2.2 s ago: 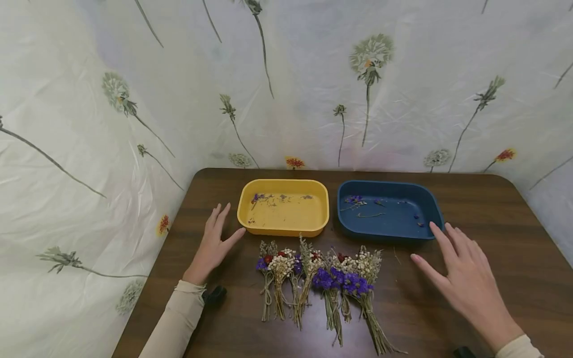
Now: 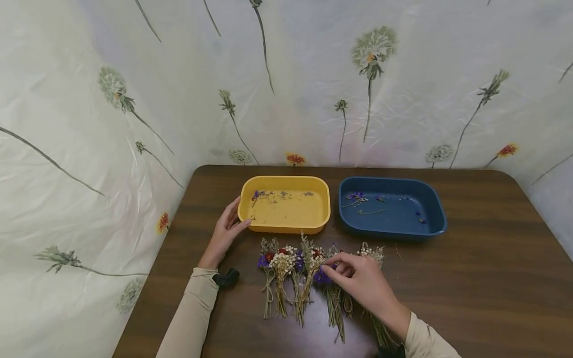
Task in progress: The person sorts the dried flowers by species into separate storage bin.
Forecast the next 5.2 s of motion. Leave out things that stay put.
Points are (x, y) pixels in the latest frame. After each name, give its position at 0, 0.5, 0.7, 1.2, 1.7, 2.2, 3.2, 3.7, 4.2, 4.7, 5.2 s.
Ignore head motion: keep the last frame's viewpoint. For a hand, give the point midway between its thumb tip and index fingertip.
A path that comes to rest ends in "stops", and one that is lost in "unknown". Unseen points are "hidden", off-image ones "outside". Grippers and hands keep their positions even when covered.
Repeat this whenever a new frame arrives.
white and red dried flower bouquet: (280, 274) (280, 274) (280, 274) (280, 274) (281, 275) (281, 274) (284, 268) (289, 258) (293, 239) (302, 214) (299, 203)
right hand: (333, 265) (305, 274) (299, 275) (292, 279) (295, 286) (292, 283) (294, 276) (295, 267) (302, 246) (310, 223) (307, 212)

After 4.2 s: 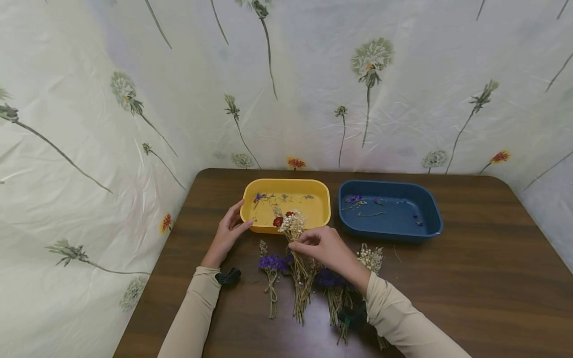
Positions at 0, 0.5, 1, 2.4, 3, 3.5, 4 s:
white and red dried flower bouquet: (295, 239) (303, 215) (300, 204) (286, 204) (284, 207) stops
right hand: (303, 246) (311, 223) (308, 213) (302, 212) (299, 214) (299, 212) (297, 207)

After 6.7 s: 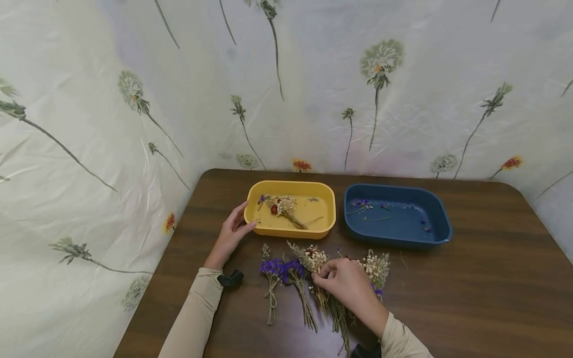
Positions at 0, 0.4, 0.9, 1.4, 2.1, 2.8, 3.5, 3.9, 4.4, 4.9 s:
white dried flower bouquet with green sprig: (318, 272) (319, 270) (318, 263) (318, 251) (316, 232) (315, 210) (309, 202) (302, 203) (294, 207) (288, 216)
right hand: (325, 274) (325, 273) (325, 267) (327, 256) (327, 238) (324, 216) (319, 207) (314, 208) (307, 211) (304, 219)

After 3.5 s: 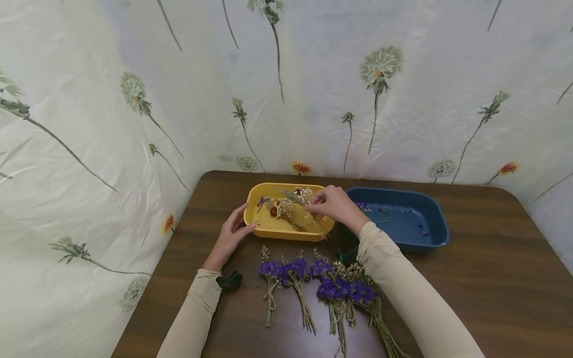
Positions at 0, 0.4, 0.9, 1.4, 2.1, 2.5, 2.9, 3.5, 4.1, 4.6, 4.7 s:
white dried flower bouquet with green sprig: (308, 205) (301, 206) (293, 210) (287, 219) stops
right hand: (318, 209) (313, 211) (306, 214) (303, 221) (304, 216) (310, 214) (326, 218) (354, 234) (377, 255) (394, 276) (394, 282)

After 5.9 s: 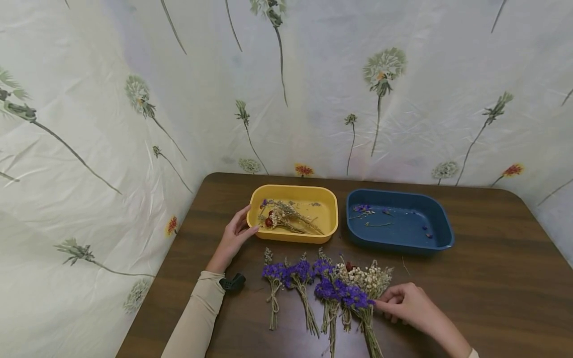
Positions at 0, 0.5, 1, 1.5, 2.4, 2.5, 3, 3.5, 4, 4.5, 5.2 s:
cream-white dried flower bouquet: (374, 286) (376, 284) (375, 278) (370, 275) (381, 265) (379, 265) (376, 262) (370, 250) (359, 238) (345, 225) (326, 207)
right hand: (384, 302) (384, 302) (387, 294) (386, 287) (393, 279) (393, 279) (389, 270) (382, 259) (373, 244) (361, 231) (343, 214)

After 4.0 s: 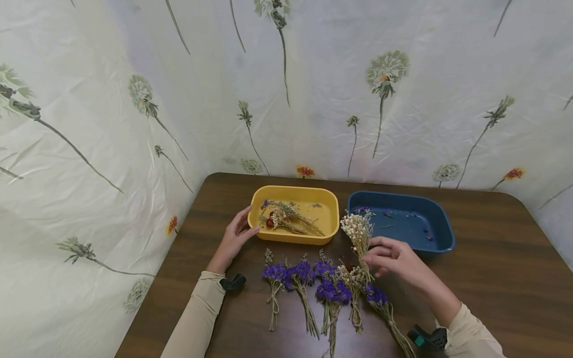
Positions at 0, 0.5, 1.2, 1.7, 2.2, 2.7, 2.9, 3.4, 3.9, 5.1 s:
cream-white dried flower bouquet: (360, 240) (346, 227) (328, 208) (312, 207) (303, 209) stops
right hand: (375, 246) (362, 232) (344, 215) (329, 211) (322, 212) (320, 216) (319, 217) (319, 217) (323, 216) (344, 266)

